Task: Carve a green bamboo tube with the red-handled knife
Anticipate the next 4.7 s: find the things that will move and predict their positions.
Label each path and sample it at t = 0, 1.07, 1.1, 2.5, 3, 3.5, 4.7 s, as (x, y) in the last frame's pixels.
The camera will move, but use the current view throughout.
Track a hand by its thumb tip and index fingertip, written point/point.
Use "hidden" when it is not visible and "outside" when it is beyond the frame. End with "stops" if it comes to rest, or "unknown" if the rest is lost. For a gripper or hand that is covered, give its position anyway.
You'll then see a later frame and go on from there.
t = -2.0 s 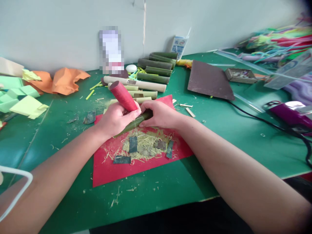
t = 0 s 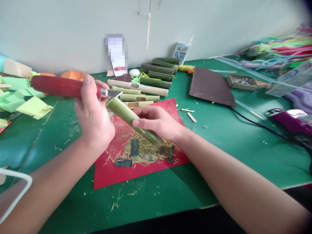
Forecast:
red-handled carving knife: (72, 88) (121, 108) (121, 107) (121, 107) (127, 109) (130, 112) (134, 110)
green bamboo tube: (135, 122) (150, 127) (150, 127) (153, 138) (155, 139) (154, 140) (151, 139)
left hand: (85, 76)/(100, 88) (139, 104)/(137, 109) (139, 105)/(137, 109) (138, 106)/(135, 112) (145, 111)/(142, 116) (148, 115)/(144, 119) (152, 115)/(149, 123)
right hand: (132, 123)/(131, 121) (146, 105)/(149, 100) (146, 105)/(149, 101) (143, 112)/(142, 112) (149, 112)/(144, 112) (147, 113)/(149, 114) (148, 111)/(148, 115)

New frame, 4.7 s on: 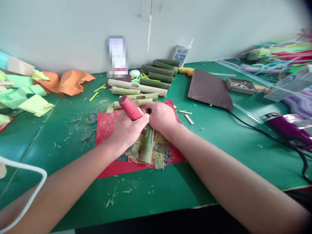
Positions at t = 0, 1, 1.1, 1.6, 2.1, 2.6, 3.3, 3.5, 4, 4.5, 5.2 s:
red-handled carving knife: (132, 110) (138, 107) (139, 107) (130, 113) (129, 119) (129, 122) (125, 128) (125, 132) (122, 136) (125, 124) (126, 126)
left hand: (149, 115)/(146, 123) (153, 102)/(146, 105) (155, 108)/(143, 98) (141, 92)/(140, 116) (142, 103)/(140, 117) (146, 111)/(142, 125) (144, 117)/(137, 133) (145, 120)/(137, 135) (146, 123)/(136, 139) (146, 112)/(139, 127) (146, 114)/(139, 129)

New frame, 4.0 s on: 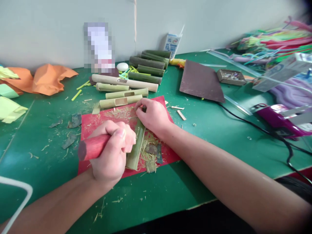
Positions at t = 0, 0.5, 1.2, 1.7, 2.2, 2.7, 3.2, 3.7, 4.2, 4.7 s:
red-handled carving knife: (101, 146) (106, 131) (109, 132) (105, 144) (103, 136) (101, 143) (113, 125) (111, 132) (111, 130) (105, 133)
left hand: (131, 127)/(121, 147) (130, 114)/(123, 132) (131, 116)/(125, 133) (129, 128)/(122, 145) (127, 127)/(118, 141) (126, 127)/(118, 146) (137, 124)/(133, 131) (136, 128)/(135, 137) (135, 131)/(133, 139) (133, 118)/(138, 132)
right hand: (141, 110)/(136, 110) (140, 110)/(136, 111) (140, 109)/(136, 111) (141, 111)/(136, 110) (140, 111)/(135, 110) (141, 111)/(135, 111) (140, 111)/(137, 112) (143, 109)/(138, 109) (143, 109)/(138, 110) (143, 105)/(142, 107)

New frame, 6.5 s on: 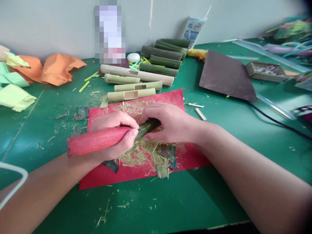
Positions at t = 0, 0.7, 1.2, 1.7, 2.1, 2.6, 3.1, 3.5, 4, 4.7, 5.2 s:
red-handled carving knife: (102, 140) (97, 145) (102, 145) (100, 143) (102, 145) (102, 142) (101, 145) (94, 149) (101, 143) (100, 141) (96, 141)
left hand: (135, 128)/(137, 131) (133, 133)/(136, 135) (137, 134)/(138, 138) (136, 129)/(138, 133) (137, 131)/(141, 133) (137, 129)/(139, 132) (136, 134)/(137, 138) (131, 133)/(134, 138) (135, 132)/(136, 137) (135, 130)/(137, 135) (132, 130)/(135, 133)

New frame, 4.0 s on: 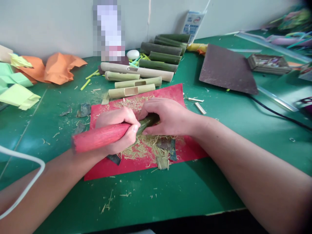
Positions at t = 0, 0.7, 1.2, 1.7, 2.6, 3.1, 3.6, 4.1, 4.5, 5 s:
red-handled carving knife: (104, 136) (103, 135) (99, 134) (104, 134) (104, 137) (100, 138) (105, 134) (105, 135) (102, 136) (86, 126)

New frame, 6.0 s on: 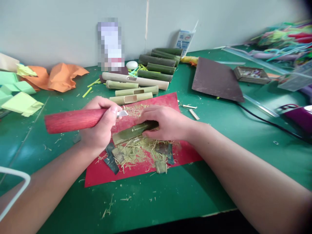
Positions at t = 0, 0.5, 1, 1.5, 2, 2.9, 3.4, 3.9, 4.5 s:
red-handled carving knife: (84, 119) (91, 114) (107, 112) (117, 111) (123, 116) (116, 118) (122, 120) (128, 119) (125, 117)
green bamboo tube: (135, 132) (142, 111) (143, 109) (146, 105) stops
left hand: (113, 105)/(117, 110) (121, 105)/(123, 109) (132, 110)/(128, 114) (131, 113)/(133, 110) (134, 119)/(132, 111) (121, 119)/(124, 116) (125, 122)/(130, 116) (131, 122)/(135, 114) (129, 119)/(131, 113)
right hand: (147, 131)/(139, 128) (148, 115)/(143, 108) (149, 112)/(146, 105) (150, 110)/(148, 102) stops

